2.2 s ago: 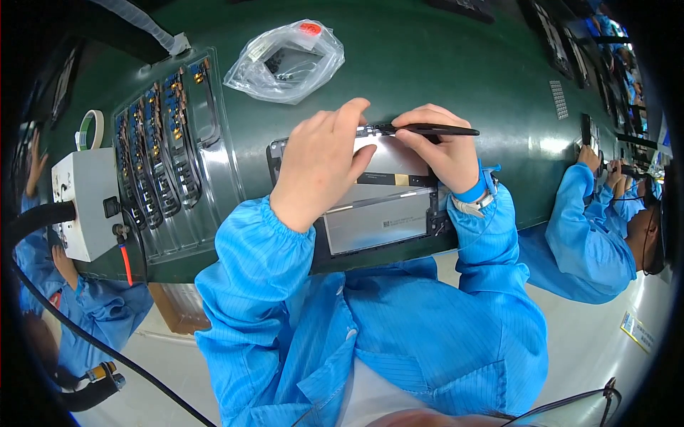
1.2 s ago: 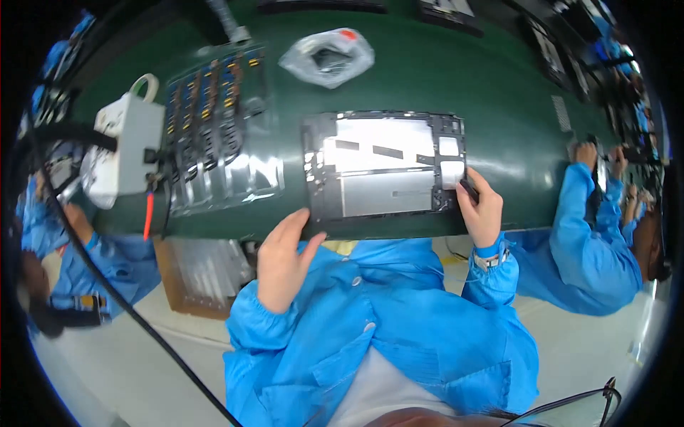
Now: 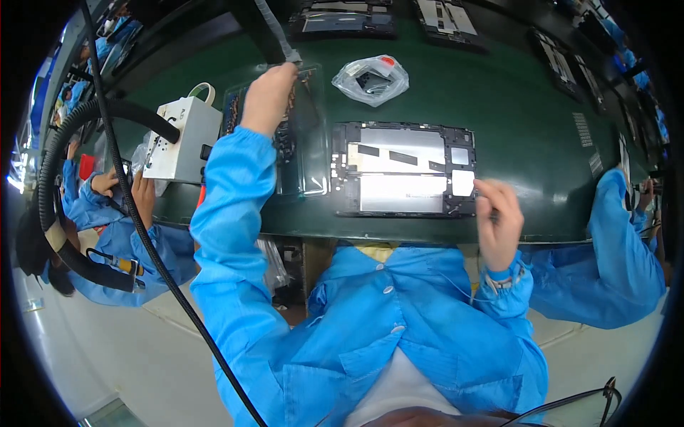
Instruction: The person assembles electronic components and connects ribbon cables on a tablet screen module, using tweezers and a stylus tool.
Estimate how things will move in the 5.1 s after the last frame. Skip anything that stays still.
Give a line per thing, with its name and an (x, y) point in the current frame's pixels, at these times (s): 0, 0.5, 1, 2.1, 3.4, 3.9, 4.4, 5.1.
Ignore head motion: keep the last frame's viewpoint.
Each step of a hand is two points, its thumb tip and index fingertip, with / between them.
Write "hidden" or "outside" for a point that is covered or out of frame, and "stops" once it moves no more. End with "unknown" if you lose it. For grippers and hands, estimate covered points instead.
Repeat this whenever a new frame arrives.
black tweezers: hidden (433, 174) (422, 234) (388, 274) (412, 289) (451, 286) (516, 206) (424, 171)
tablet screen module: (403, 169) (403, 169) (403, 169) (403, 169) (403, 169) (403, 169) (411, 169) (402, 187)
black ribbon cable: hidden (398, 169) (417, 184) (359, 249) (370, 249) (405, 256) (484, 167) (417, 137)
left hand: (293, 77)/(292, 72) (385, 221)/(392, 211) (400, 208)/(409, 193) (295, 253)/(289, 239) (354, 243)/(353, 234) (294, 198)/(298, 195) (398, 141)/(392, 118) (408, 154)/(408, 103)
right hand: (481, 201)/(479, 186) (396, 177)/(380, 172) (413, 216)/(409, 205) (365, 274)/(358, 263) (368, 265)/(372, 252) (407, 261)/(411, 252) (492, 175)/(493, 165) (425, 153)/(419, 141)

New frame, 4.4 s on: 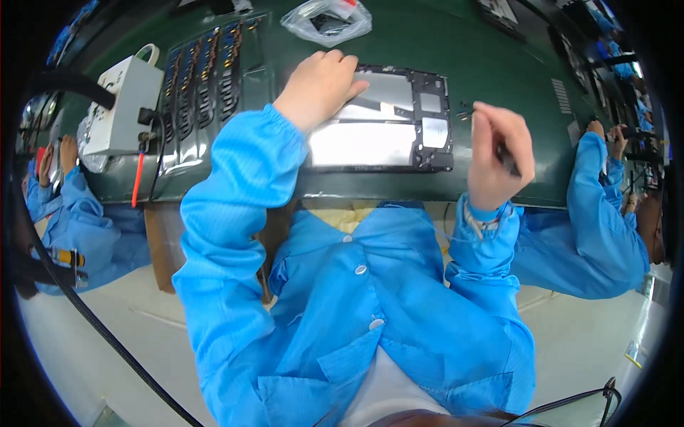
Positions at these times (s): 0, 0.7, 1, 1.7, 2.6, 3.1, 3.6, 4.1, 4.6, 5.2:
black tweezers: (506, 158) (389, 119) (389, 121) (474, 99) (449, 101) (472, 101) (388, 117) (391, 98) (407, 88) (431, 74)
tablet screen module: (374, 120) (364, 140) (363, 139) (377, 137) (375, 137) (369, 130) (363, 135) (365, 141) (465, 162) (382, 132)
black ribbon cable: (466, 111) (381, 83) (378, 86) (411, 82) (406, 86) (353, 90) (353, 90) (353, 90) hidden hidden
left hand: (358, 88)/(352, 63) (370, 101)/(372, 43) (371, 102)/(381, 44) (356, 99)/(373, 81) (359, 106)/(368, 103) (370, 120)/(381, 108) (351, 222)/(367, 194) (365, 185)/(371, 170) (451, 226)/(501, 215) (416, 183)/(416, 169)
right hand: (475, 122)/(477, 108) (391, 100)/(384, 86) (394, 102)/(384, 87) (446, 96)/(445, 85) (440, 99)/(442, 87) (454, 91)/(457, 75) (409, 102)/(381, 82) (405, 101)/(379, 88) (508, 98)/(508, 59) (437, 81)/(405, 57)

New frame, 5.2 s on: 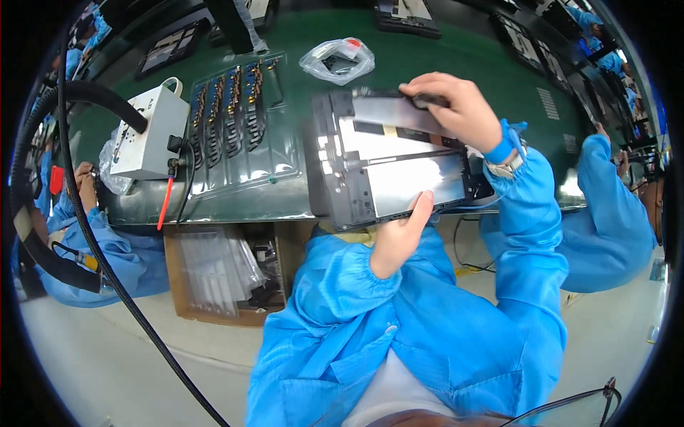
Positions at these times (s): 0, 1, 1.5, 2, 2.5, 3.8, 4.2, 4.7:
black tweezers: (430, 101) (483, 152) (476, 81) (459, 54) (465, 49) (503, 113) (366, 66) (372, 78)
tablet screen module: (393, 157) (434, 130) (457, 56) (454, 38) (449, 32) (411, 12) stops
tablet screen module: (406, 15) (406, 15) (406, 15) (406, 15) outside (385, 141) (382, 151) (382, 151)
left hand: (427, 200)/(426, 188) (406, 208)/(395, 173) (459, 121)/(449, 88) (409, 42)/(394, 37) (367, 7)/(360, 19) (328, 141)/(315, 109) (356, 112)/(346, 94) unknown
right hand: (435, 107)/(406, 89) (461, 174)/(453, 148) (482, 88)/(474, 64) (463, 60)/(461, 44) (460, 52)/(459, 36) (473, 100)/(462, 103) (352, 72)/(350, 68) (357, 88)/(353, 80)

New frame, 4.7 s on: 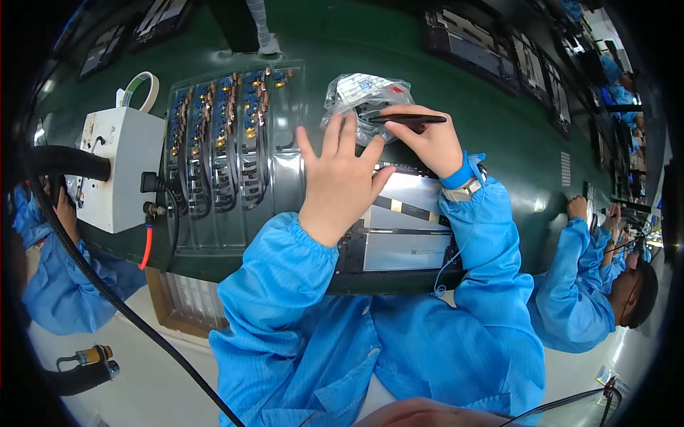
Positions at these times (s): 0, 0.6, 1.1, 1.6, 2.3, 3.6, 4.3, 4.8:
black tweezers: (408, 118) (500, 314) (134, 311) (137, 315) (481, 170) (462, 173) (482, 171) (476, 222)
tablet screen module: (395, 221) (395, 221) (395, 221) (395, 221) (395, 221) (398, 214) (399, 213) (399, 199)
right hand: (388, 128)/(384, 114) (487, 314)/(484, 300) (134, 303)/(131, 304) (139, 308)/(136, 312) (457, 173)/(453, 158) (436, 173)/(434, 160) (461, 170)/(458, 159) (468, 221)/(472, 205)

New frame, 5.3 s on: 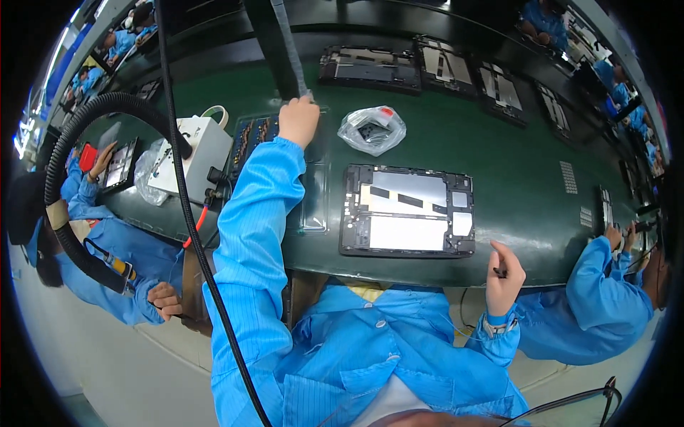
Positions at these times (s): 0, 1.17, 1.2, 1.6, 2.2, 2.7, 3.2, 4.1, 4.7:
black tweezers: (500, 271) (437, 248) (435, 251) (405, 262) (405, 262) (421, 275) (434, 280) (427, 275) (451, 251)
black ribbon cable: hidden (403, 204) (404, 205) (397, 212) (363, 230) (378, 250) (385, 246) (389, 252) (414, 242)
left hand: (310, 113)/(310, 112) (391, 232)/(399, 218) (390, 233)/(398, 219) (376, 236)/(386, 229) (227, 289)/(225, 286) (350, 243)/(345, 223) (382, 252)/(374, 239) (295, 231)/(294, 225) (348, 215)/(347, 203)
right hand: (495, 253)/(493, 243) (405, 243)/(403, 225) (405, 245)/(403, 226) (399, 251)/(393, 232) (381, 263)/(367, 243) (388, 281)/(377, 261) (389, 261)/(391, 250) (390, 258)/(389, 252) (416, 238)/(414, 233)

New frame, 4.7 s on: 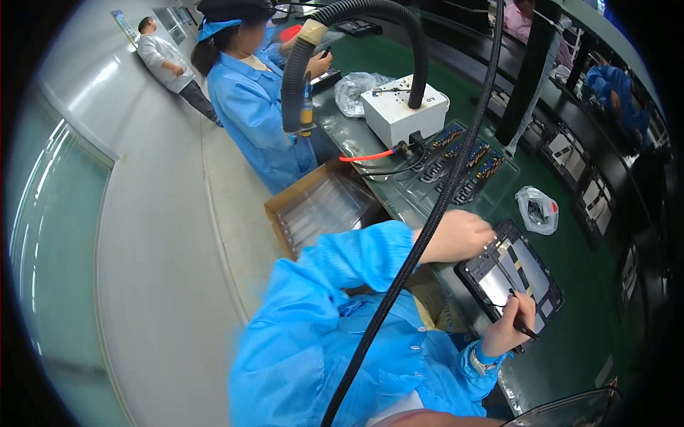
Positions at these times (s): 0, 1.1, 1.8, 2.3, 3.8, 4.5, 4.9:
black tweezers: (523, 327) (587, 298) (518, 289) (519, 289) (565, 296) (555, 292) (556, 289)
tablet screen module: (511, 282) (502, 303) (487, 301) (484, 304) (491, 293) stops
black ribbon cable: (502, 303) hidden (531, 261) (531, 263) (541, 277) (543, 276) (544, 283)
left hand: (478, 248)/(485, 239) (523, 273)/(533, 259) (523, 270)/(549, 239) unknown
right hand: (510, 299)/(513, 294) (578, 282)/(581, 278) (529, 278)/(534, 267) (529, 278)/(533, 266) (555, 294)/(561, 288) (551, 292)/(564, 282) (552, 291)/(564, 280)

